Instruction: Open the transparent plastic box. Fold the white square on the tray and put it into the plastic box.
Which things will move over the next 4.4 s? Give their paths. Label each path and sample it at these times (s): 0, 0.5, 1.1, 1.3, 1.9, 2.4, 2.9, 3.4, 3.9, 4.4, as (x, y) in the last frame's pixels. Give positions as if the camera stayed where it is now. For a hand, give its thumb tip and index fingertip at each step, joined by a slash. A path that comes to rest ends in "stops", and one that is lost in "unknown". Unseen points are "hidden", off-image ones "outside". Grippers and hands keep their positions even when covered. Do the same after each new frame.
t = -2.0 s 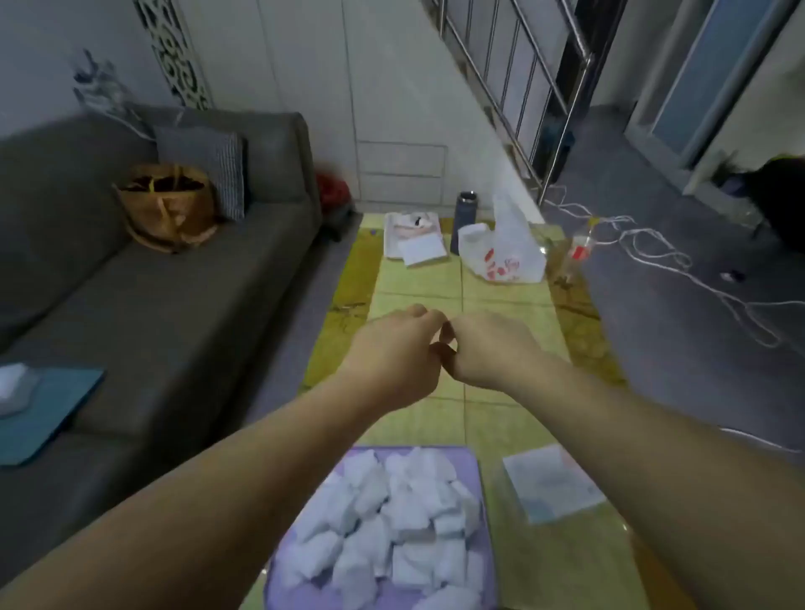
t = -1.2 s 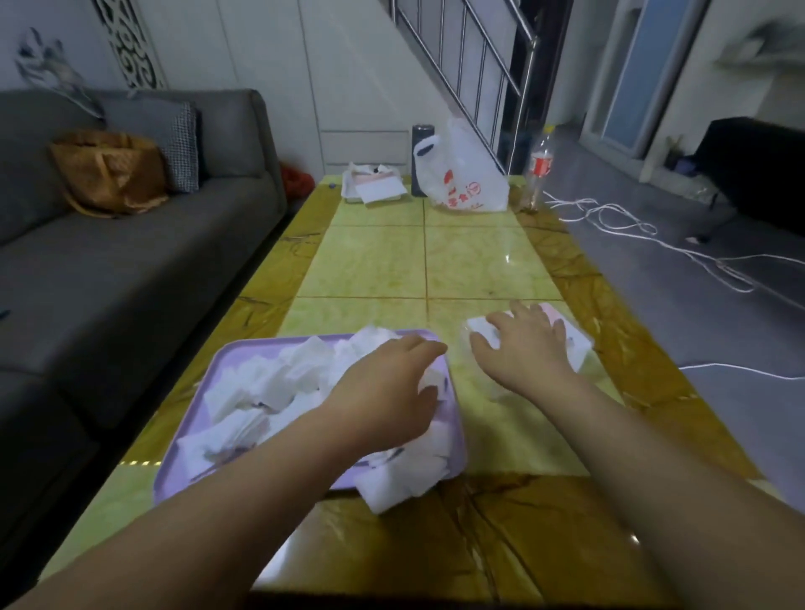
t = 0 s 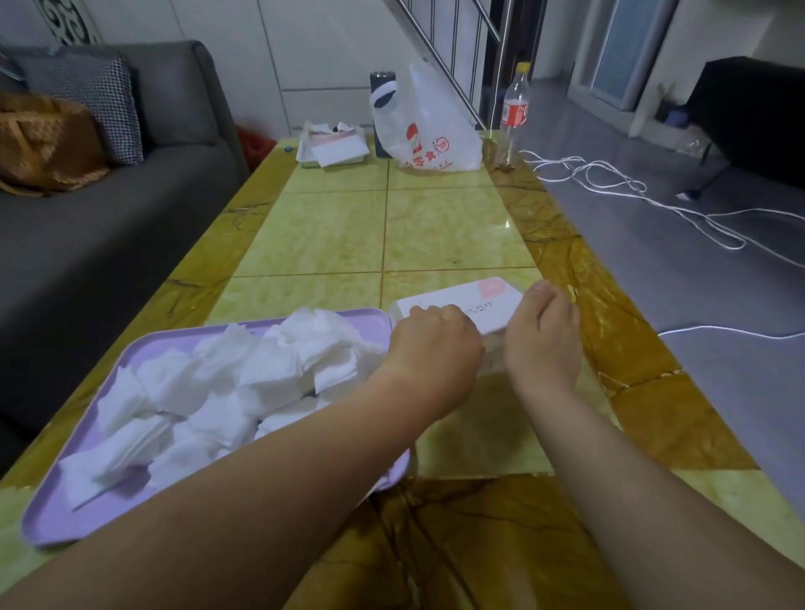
transparent plastic box with hinged lid: (472, 321) (466, 299) (462, 299) (471, 326) (464, 325) stops
stack of white cotton squares: hidden hidden hidden (366, 434) (366, 434) (352, 418) (349, 416) (352, 375) (354, 391) (343, 388)
left hand: (462, 344)/(450, 323) (401, 267)/(381, 217) (340, 340)/(345, 311) (346, 353)/(349, 325) (315, 392)/(329, 398) (341, 411)/(329, 381) (324, 397)/(314, 395) (313, 377)/(312, 370) (330, 389)/(331, 388) (330, 383)/(313, 379)
right hand: (550, 288)/(538, 287) (425, 343)/(421, 292) (416, 357)/(408, 265) (410, 348)/(408, 289) (339, 398)/(343, 408) (365, 413)/(356, 403) (345, 432)/(365, 418) (361, 377)/(358, 373) (356, 372)/(338, 365) (345, 397)/(321, 386)

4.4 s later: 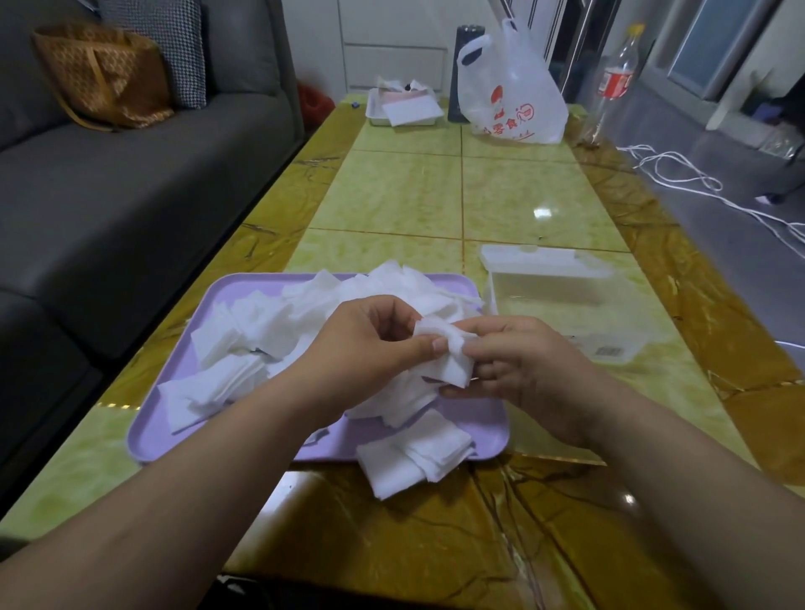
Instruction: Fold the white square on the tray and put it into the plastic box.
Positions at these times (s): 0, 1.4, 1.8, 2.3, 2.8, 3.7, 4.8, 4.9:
stack of white cotton squares: (445, 351) (448, 350) (450, 376) (438, 344) (436, 353) (441, 343) (487, 333) (485, 328)
left hand: (440, 344)/(421, 337) (425, 514)/(400, 452) (395, 451)/(423, 437) (390, 354)/(401, 337) (416, 349)/(411, 336) (436, 358)/(433, 346) (419, 339)/(426, 348) (407, 341)/(420, 339)
right hand: (458, 360)/(430, 346) (459, 352)/(448, 355) (459, 381)/(443, 377) (460, 349)/(447, 350) (449, 355)/(419, 341) (445, 365)/(425, 325) (481, 343)/(476, 330) (479, 340)/(474, 326)

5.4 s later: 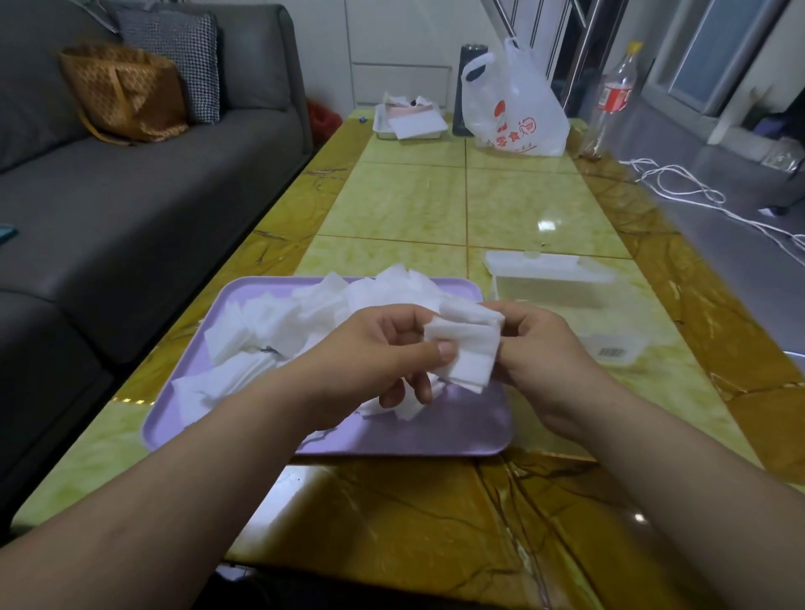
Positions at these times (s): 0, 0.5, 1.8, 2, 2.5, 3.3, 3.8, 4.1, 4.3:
stack of white cotton squares: (463, 346) (451, 338) (447, 321) (446, 322) (519, 287) (528, 312) (520, 315) hidden hidden
left hand: (447, 349)/(445, 344) (435, 337)/(426, 327) (462, 340)/(454, 328) (460, 350)/(456, 329) (490, 318)/(482, 292) (522, 393)/(533, 348) (505, 383)/(520, 340) (437, 334)/(443, 330) (441, 352)/(455, 347)
right hand: (463, 349)/(455, 320) (466, 357)/(434, 332) (463, 304)/(436, 317) (450, 302)/(437, 314) (526, 293)/(534, 294) (523, 313)/(538, 315) (531, 312)/(532, 328) (518, 296)/(502, 293) (499, 317)/(476, 302)

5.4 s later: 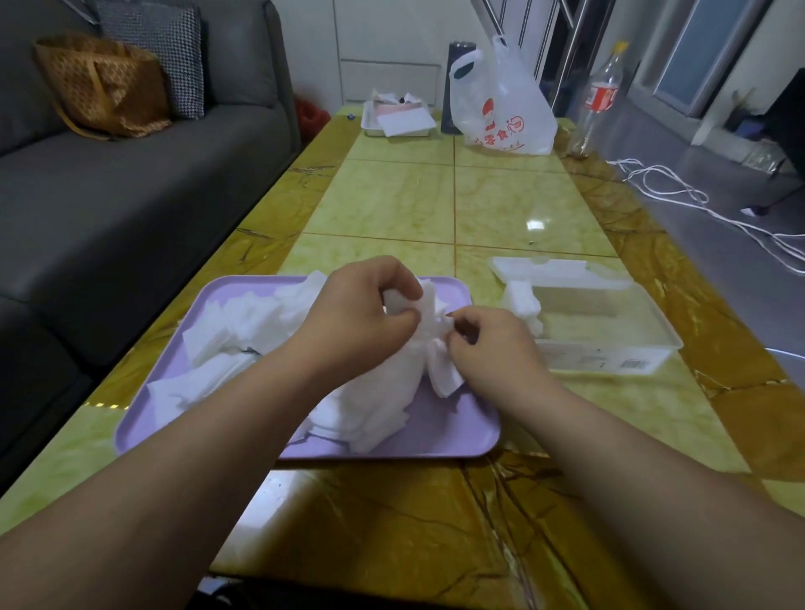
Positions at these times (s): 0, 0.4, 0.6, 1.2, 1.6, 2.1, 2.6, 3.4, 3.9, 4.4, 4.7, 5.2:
stack of white cotton squares: (428, 314) (425, 298) (420, 309) (439, 334) (441, 333) (443, 323) (459, 320) (446, 319) (434, 330) (438, 321) (440, 327) (406, 378)
left hand: (407, 309)/(416, 299) (408, 295)/(409, 261) (399, 304)/(407, 287) (428, 331)/(425, 327) (427, 329)/(418, 314) (432, 325)/(426, 325) (421, 327)/(433, 312) (427, 324)/(429, 301) (429, 330)/(419, 321) (433, 328)/(421, 295) (427, 332)/(420, 324) (362, 417)/(369, 375)
right hand: (451, 328)/(445, 342) (463, 308)/(455, 307) (453, 311)/(450, 309) (448, 317)/(431, 324) (446, 319)/(429, 326) (463, 313)/(451, 293) (482, 303)/(463, 293) (479, 315)/(476, 282) (456, 318)/(440, 309) (446, 338)/(435, 310) (448, 329)/(430, 308) (420, 368)/(397, 356)

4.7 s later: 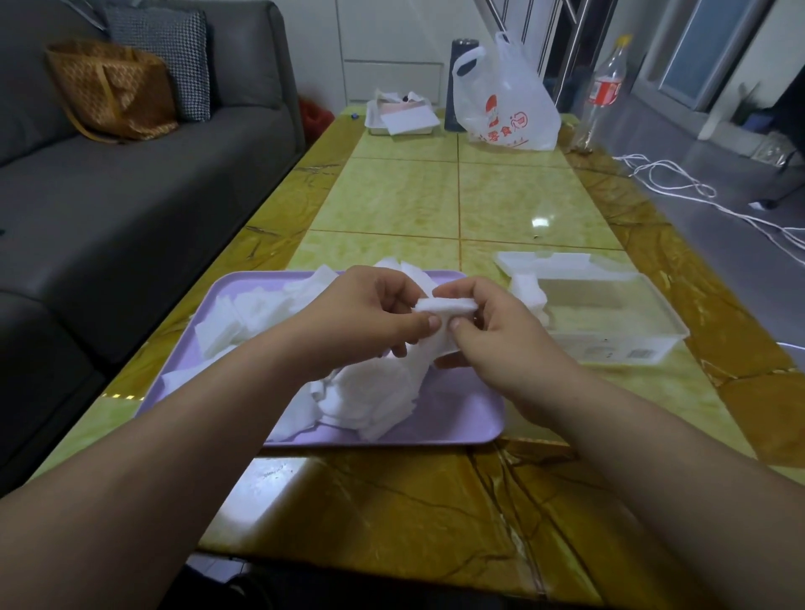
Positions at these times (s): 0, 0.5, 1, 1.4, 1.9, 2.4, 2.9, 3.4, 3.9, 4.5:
stack of white cotton squares: (445, 317) (412, 367) (449, 325) (458, 313) (430, 314) (428, 322) (427, 311) (429, 315) (425, 325) (414, 339)
left hand: (433, 323)/(426, 315) (370, 406)/(376, 366) (389, 347)/(369, 353) (379, 305)/(375, 297) (399, 315)/(396, 310) (413, 326)/(397, 328) (406, 317)/(388, 315) (409, 318)/(393, 314) (419, 344)/(413, 305) (419, 363)/(404, 354)
right hand: (454, 319)/(436, 299) (427, 357)/(404, 347) (470, 324)/(453, 314) (475, 313)/(465, 295) (451, 319)/(439, 308) (446, 325)/(423, 312) (442, 323)/(433, 301) (432, 336)/(429, 302) (435, 347)/(423, 317) (429, 316)/(422, 303)

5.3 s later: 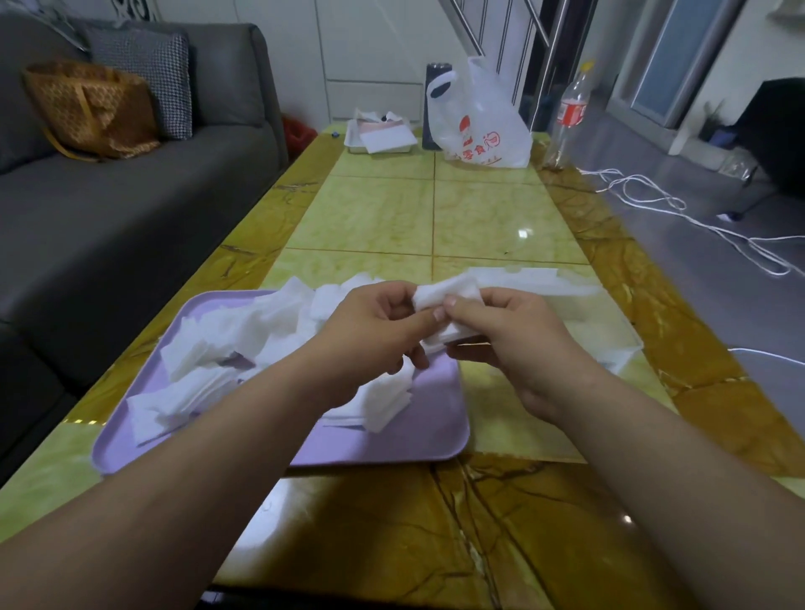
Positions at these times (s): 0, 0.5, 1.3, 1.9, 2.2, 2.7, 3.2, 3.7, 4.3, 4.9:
stack of white cotton squares: (447, 309) (560, 299) (511, 316) (501, 319) stops
stack of white cotton squares: hidden hidden hidden (395, 356) (404, 350) (422, 344) (421, 330) (405, 341) (393, 360) (401, 339)
left hand: (442, 310)/(436, 313) (494, 341)/(502, 334) (439, 340)/(455, 324) (370, 373)/(376, 361) (377, 390)/(397, 364) (378, 392)/(381, 374) (377, 322)/(378, 309) (377, 321)/(382, 295) (393, 337)/(389, 314) (390, 342)/(385, 336)
right hand: (449, 305)/(441, 310) (563, 302)/(576, 317) (529, 329)/(525, 308) (425, 359)/(406, 341) (393, 343)/(404, 320) (426, 347)/(416, 339) (428, 329)/(423, 318) (428, 332)/(416, 329) (406, 353)/(379, 352) (399, 329)/(383, 328)

